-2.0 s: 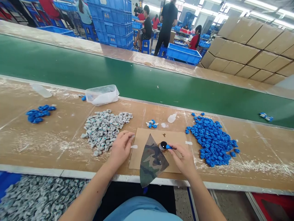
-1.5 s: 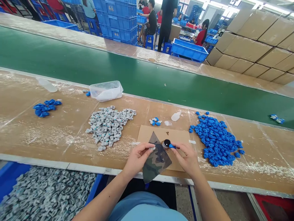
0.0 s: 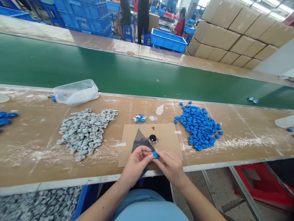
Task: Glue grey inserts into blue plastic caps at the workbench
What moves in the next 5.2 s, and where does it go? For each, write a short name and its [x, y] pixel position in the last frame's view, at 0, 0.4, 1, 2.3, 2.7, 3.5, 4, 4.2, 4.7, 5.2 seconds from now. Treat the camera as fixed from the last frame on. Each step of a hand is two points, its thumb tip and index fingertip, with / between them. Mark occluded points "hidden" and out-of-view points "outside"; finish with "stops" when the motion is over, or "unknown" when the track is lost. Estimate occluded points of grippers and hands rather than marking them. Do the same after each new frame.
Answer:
blue plastic cap: [155, 155] [153, 159] [136, 126] [136, 125] [136, 125] [136, 125] [136, 125] hidden hidden hidden
grey insert: [152, 155] [151, 160] [133, 125] [131, 125] [131, 125] [131, 125] hidden hidden hidden hidden
blue plastic cap: hidden hidden [193, 143] [155, 139] [157, 141] [149, 154] [133, 127] stops
grey insert: hidden hidden hidden [130, 138] [140, 148] [146, 156] [130, 129] [132, 126] hidden hidden
blue plastic cap: hidden hidden hidden hidden hidden hidden [191, 139] [190, 139] [186, 139] [185, 140]
left hand: [154, 154]/[149, 152] [154, 158]/[149, 157] [136, 126]/[134, 126] [130, 138]/[132, 135] [142, 150]/[142, 144] [149, 157]/[148, 150] [133, 129]/[131, 127] [132, 128]/[131, 123] [105, 123]/[111, 119] [115, 121]/[119, 120]
right hand: [155, 159]/[152, 149] [155, 161]/[151, 152] [191, 141]/[190, 141] [157, 141]/[154, 139] [158, 143]/[155, 141] [151, 157]/[148, 154] [190, 136]/[189, 136] [189, 137]/[188, 136] [186, 137]/[184, 137] [182, 140]/[181, 138]

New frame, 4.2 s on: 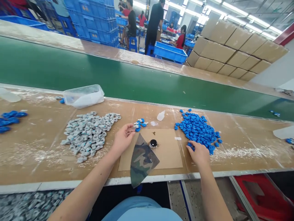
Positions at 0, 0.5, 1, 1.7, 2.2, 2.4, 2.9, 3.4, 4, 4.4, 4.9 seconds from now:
blue plastic cap: [190, 145] [186, 146] [186, 146] [167, 146] [157, 145] [156, 144] [159, 147] [149, 157] [151, 159] [150, 162] [152, 165]
grey insert: hidden hidden hidden hidden hidden hidden [132, 148] [145, 158] [147, 161] [147, 163] [148, 167]
left hand: [135, 132]/[135, 127] [110, 126]/[115, 122] [119, 124]/[123, 124] [120, 132]/[123, 135] [119, 133]/[123, 134] [118, 132]/[123, 133] [137, 150]/[136, 145] [148, 160]/[147, 154] [151, 161]/[150, 155] [149, 163]/[153, 167] [152, 167]/[153, 174]
right hand: [190, 144]/[189, 143] [186, 144]/[185, 144] [182, 146]/[182, 144] [166, 148]/[165, 144] [159, 146]/[156, 144] [159, 146]/[156, 144] [161, 149]/[158, 146] [151, 159]/[148, 156] [152, 162]/[150, 160] [154, 164]/[150, 160] [156, 169]/[151, 164]

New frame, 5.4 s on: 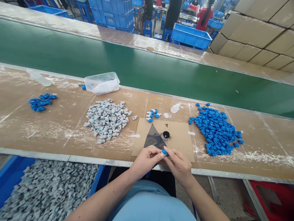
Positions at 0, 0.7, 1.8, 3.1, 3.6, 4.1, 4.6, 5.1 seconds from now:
blue plastic cap: [164, 152] [147, 131] [153, 124] stops
grey insert: [162, 154] [144, 132] [150, 123] stops
blue plastic cap: hidden [211, 152] [183, 143] [176, 140] [174, 139] [170, 136] [171, 138] [160, 148]
grey insert: [135, 118] [135, 118] [135, 117] [154, 141] [153, 141] [153, 142] [154, 142] [156, 149]
left hand: [165, 154]/[167, 157] [146, 133]/[146, 134] [135, 119]/[138, 117] [157, 144]/[156, 140] [157, 142]/[156, 140] [158, 143]/[158, 139] [157, 144]/[158, 139] [160, 150]/[159, 143]
right hand: [167, 156]/[165, 146] [210, 150]/[211, 151] [183, 146]/[180, 140] [175, 142]/[171, 137] [174, 140]/[171, 137] [172, 138]/[168, 134] [172, 139]/[168, 136] [162, 150]/[159, 148]

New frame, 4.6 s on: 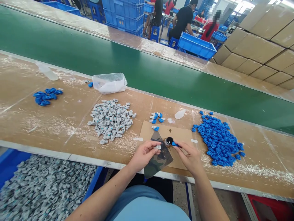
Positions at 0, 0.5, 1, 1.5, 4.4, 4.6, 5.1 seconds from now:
blue plastic cap: [174, 144] [163, 154] [163, 154] [153, 135] hidden hidden hidden
grey insert: [158, 147] [159, 155] [160, 154] [150, 135] hidden hidden hidden
blue plastic cap: hidden hidden hidden [213, 155] hidden [178, 149] [175, 143]
grey insert: hidden hidden hidden hidden [148, 144] [156, 147] [159, 150]
left hand: [161, 150]/[161, 145] [163, 156]/[162, 148] [164, 155]/[161, 148] [152, 136]/[151, 133] [152, 145]/[148, 141] [159, 150]/[155, 144] [161, 151]/[159, 146]
right hand: [176, 146]/[172, 142] [165, 157]/[162, 154] [164, 156]/[161, 153] [209, 153]/[208, 152] unknown

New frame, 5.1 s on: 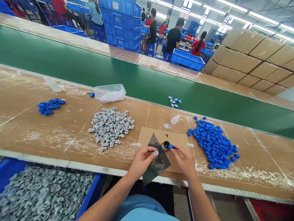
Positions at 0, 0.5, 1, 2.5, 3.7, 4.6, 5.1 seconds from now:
blue plastic cap: [171, 147] [171, 147] [164, 159] [158, 120] stops
grey insert: [156, 153] [156, 153] [160, 159] [155, 120] stops
blue plastic cap: hidden hidden hidden [206, 162] [171, 147] [163, 155] [164, 159]
grey insert: hidden hidden hidden hidden [150, 149] [157, 156] [160, 160]
left hand: [158, 154]/[157, 151] [158, 155]/[157, 151] [161, 160]/[162, 154] [131, 129]/[135, 128] [154, 151]/[151, 147] [159, 160]/[159, 154] [161, 161]/[162, 156]
right hand: [172, 149]/[169, 146] [172, 149]/[169, 146] [166, 161]/[162, 157] [202, 161]/[202, 162] [171, 149]/[168, 146] [164, 159]/[161, 155] [163, 163]/[161, 162]

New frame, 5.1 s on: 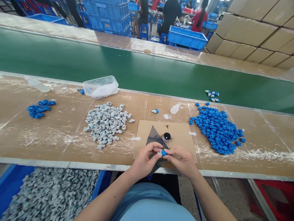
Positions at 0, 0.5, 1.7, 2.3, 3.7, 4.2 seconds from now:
blue plastic cap: [164, 153] [153, 123] [151, 114] stops
grey insert: [160, 154] [151, 123] [148, 113] stops
blue plastic cap: hidden [216, 145] [188, 142] [172, 138] [162, 154] [166, 153]
left hand: [161, 154]/[162, 148] [152, 124]/[150, 122] [123, 128]/[129, 125] [150, 146]/[151, 147] [161, 157]/[162, 149] [165, 156]/[162, 148]
right hand: [164, 155]/[162, 155] [208, 140]/[206, 139] [187, 144]/[186, 140] [173, 140]/[169, 137] [164, 157]/[160, 155] [167, 157]/[165, 152]

